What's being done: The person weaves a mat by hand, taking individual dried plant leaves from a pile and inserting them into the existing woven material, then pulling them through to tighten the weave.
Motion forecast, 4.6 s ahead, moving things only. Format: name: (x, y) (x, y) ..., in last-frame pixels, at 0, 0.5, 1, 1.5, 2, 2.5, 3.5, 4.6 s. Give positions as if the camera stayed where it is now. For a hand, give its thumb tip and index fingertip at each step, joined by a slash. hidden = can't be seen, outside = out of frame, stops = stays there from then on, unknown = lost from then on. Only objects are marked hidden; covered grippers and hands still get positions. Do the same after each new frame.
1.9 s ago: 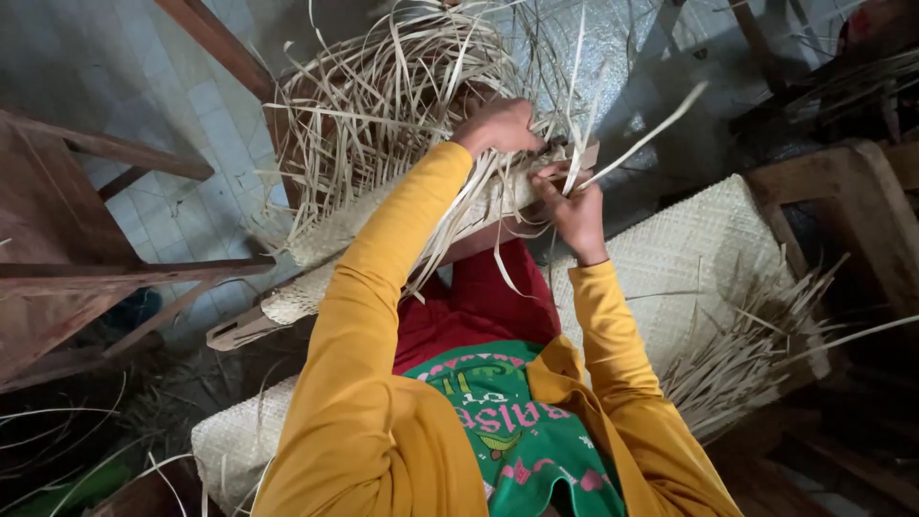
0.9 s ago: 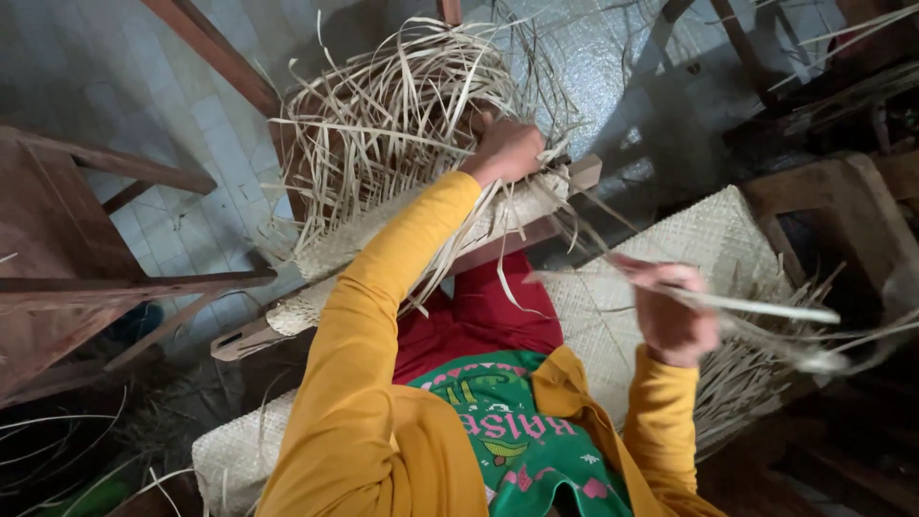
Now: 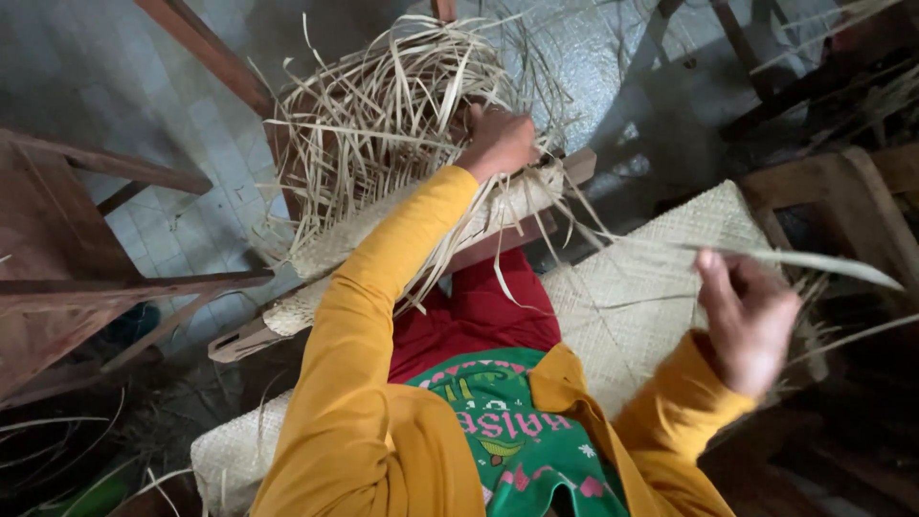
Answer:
long dried leaf strip: (747, 256) (620, 200) hidden hidden hidden hidden hidden hidden
left hand: (538, 153)/(515, 156) (547, 120)/(542, 130) (597, 9)/(605, 5) (538, 138)/(541, 143) (527, 156)/(539, 155) (527, 151)/(534, 153) (537, 153)/(539, 151) (546, 153)/(541, 153)
right hand: (707, 269)/(713, 272) (516, 200)/(519, 172) (509, 211)/(515, 188) (507, 215)/(514, 189) (506, 215)/(513, 192) (509, 215)/(514, 191) (556, 164)/(556, 154) (556, 165)/(552, 156)

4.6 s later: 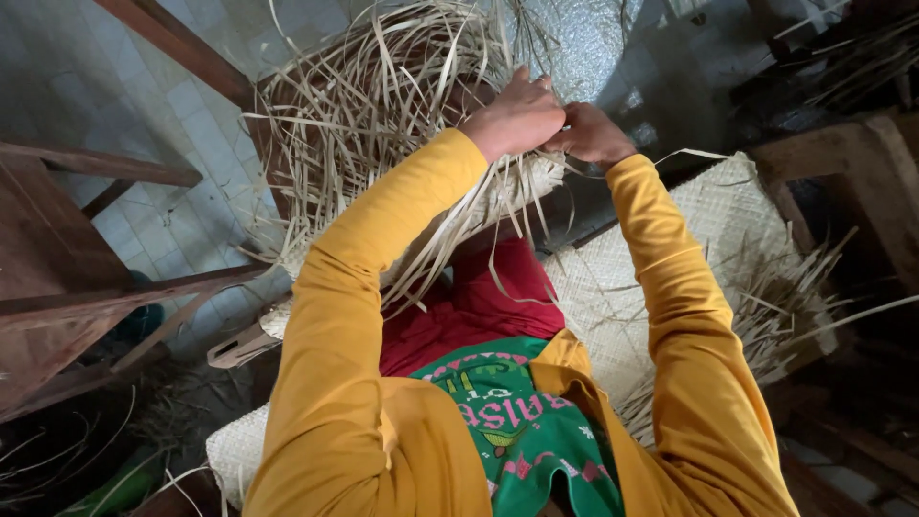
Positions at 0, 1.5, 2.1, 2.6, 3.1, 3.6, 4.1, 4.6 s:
left hand: (538, 138)/(533, 138) (508, 145)/(503, 139) (506, 135)/(518, 126) (531, 3)/(522, 10) unknown
right hand: (549, 149)/(546, 140) (536, 143)/(539, 143) (537, 147)/(546, 127) (536, 140)/(541, 138) (531, 141)/(539, 139) (535, 145)/(541, 142) stops

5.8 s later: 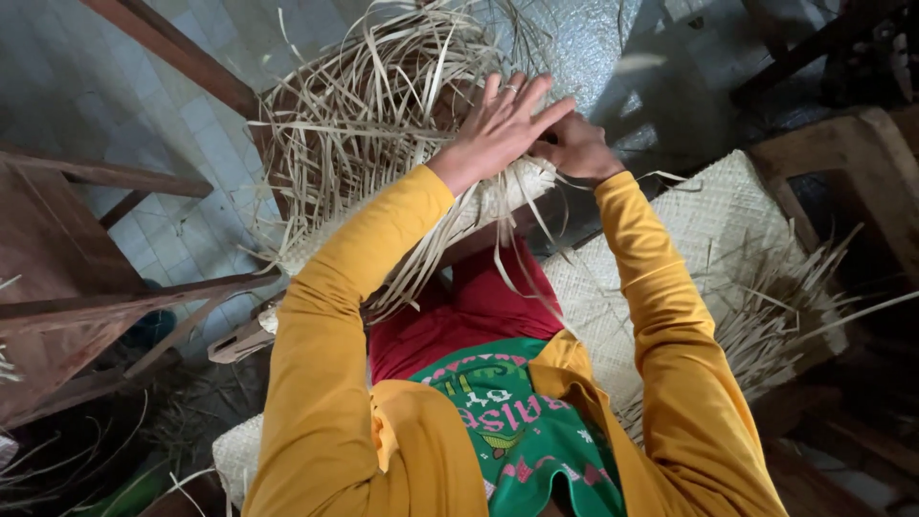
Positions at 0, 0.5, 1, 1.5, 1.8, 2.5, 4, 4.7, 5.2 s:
left hand: (506, 122)/(570, 98) (519, 146)/(508, 144) (511, 144)/(503, 144) (518, 136)/(512, 145) (525, 134)/(517, 144) (526, 142)/(516, 148) (507, 137)/(499, 144) (514, 137)/(508, 140) (512, 134)/(510, 142)
right hand: (532, 151)/(539, 140) (533, 150)/(537, 148) (533, 151)/(542, 151) (534, 151)/(543, 151) (533, 155)/(542, 141) (536, 151)/(542, 138) (570, 29)/(568, 26) (547, 140)/(546, 133) (543, 142)/(539, 137)

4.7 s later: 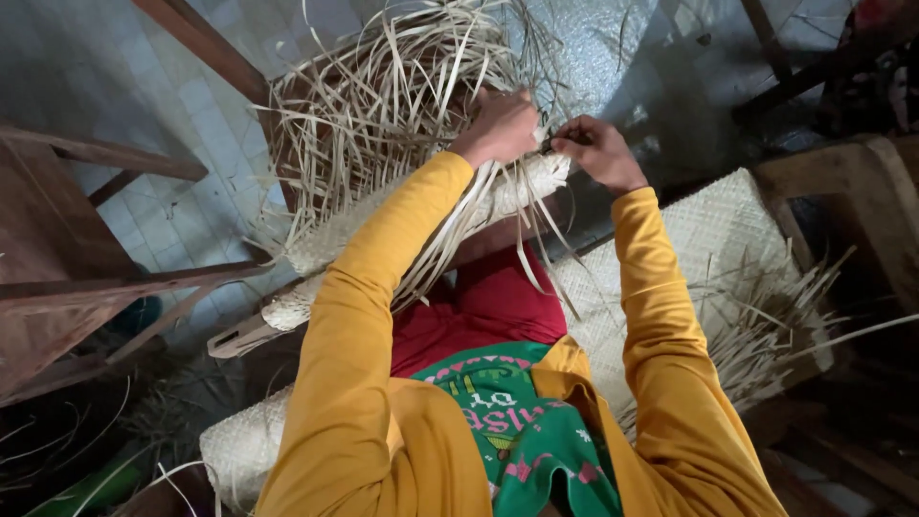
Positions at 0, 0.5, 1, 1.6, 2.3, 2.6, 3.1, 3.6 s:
long dried leaf strip: hidden hidden hidden hidden hidden hidden (573, 55) (656, 89)
left hand: (524, 142)/(518, 145) (522, 139)/(520, 147) (519, 133)/(522, 135) (520, 131)/(509, 123) (494, 121)/(498, 122) (501, 120)/(498, 123) (500, 123)/(495, 135) (510, 125)/(493, 131)
right hand: (558, 147)/(557, 140) (553, 148)/(549, 143) (541, 140)/(545, 139) (539, 134)/(547, 130) (541, 131)/(553, 126) (529, 99)/(535, 110) (527, 116)/(531, 108) (516, 156)/(516, 145)

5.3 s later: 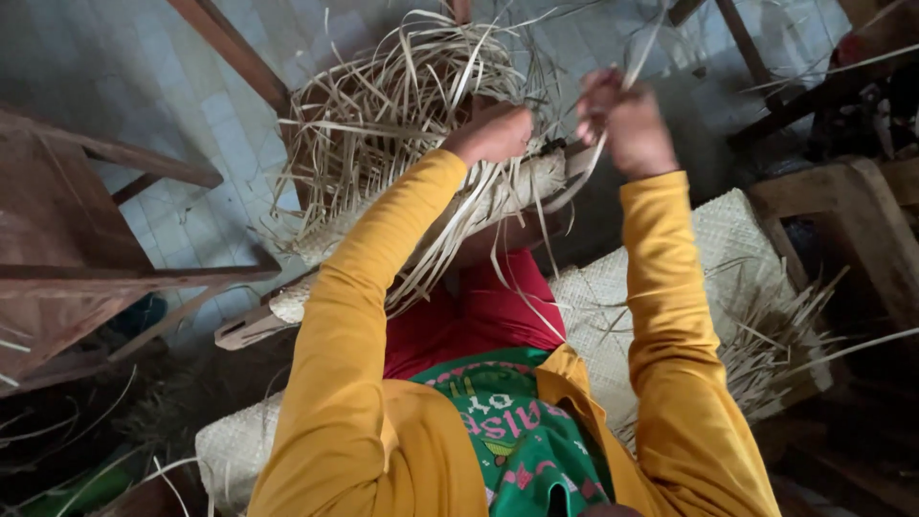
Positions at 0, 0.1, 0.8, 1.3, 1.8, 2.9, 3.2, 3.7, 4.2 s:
long dried leaf strip: (610, 118) (555, 145) (548, 97) (544, 97) (544, 149) (548, 216) (593, 139) (537, 106) (539, 112)
left hand: (499, 126)/(488, 129) (524, 145)/(512, 152) (522, 139)/(513, 157) (521, 142)/(508, 154) (526, 144)/(508, 153) (521, 142)/(511, 153) (513, 144)/(507, 152) (514, 146)/(503, 148) (520, 149)/(503, 153)
right hand: (592, 80)/(583, 95) (555, 124)/(554, 131) (541, 134)/(543, 134) (541, 128)/(555, 99) (521, 170)/(535, 156) (538, 189)/(527, 188) (592, 92)/(583, 99) (538, 137)/(545, 142) (538, 134)/(541, 139)

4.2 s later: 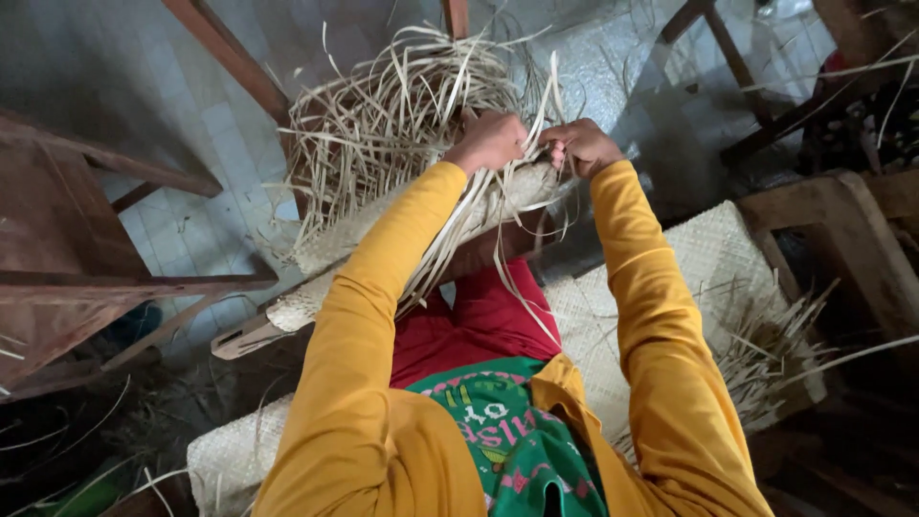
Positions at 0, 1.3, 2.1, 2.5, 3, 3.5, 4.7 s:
partly woven mat with loose leaf strands: (421, 210) (424, 206) (422, 206) (423, 210) (423, 199) (430, 190) (430, 216)
long slotted wooden bar: (405, 253) (405, 253) (405, 253) (405, 253) (405, 253) (421, 248) (418, 266)
long dried leaf strip: (543, 115) (571, 222) (576, 232) (578, 238) hidden hidden hidden
left hand: (524, 151)/(506, 155) (527, 141)/(518, 142) (526, 143)/(523, 146) (544, 110)/(542, 110) (556, 65)/(533, 25) (334, 312)/(294, 252) (362, 270)/(352, 217)
right hand: (541, 137)/(544, 141) (565, 181)/(560, 173) unknown

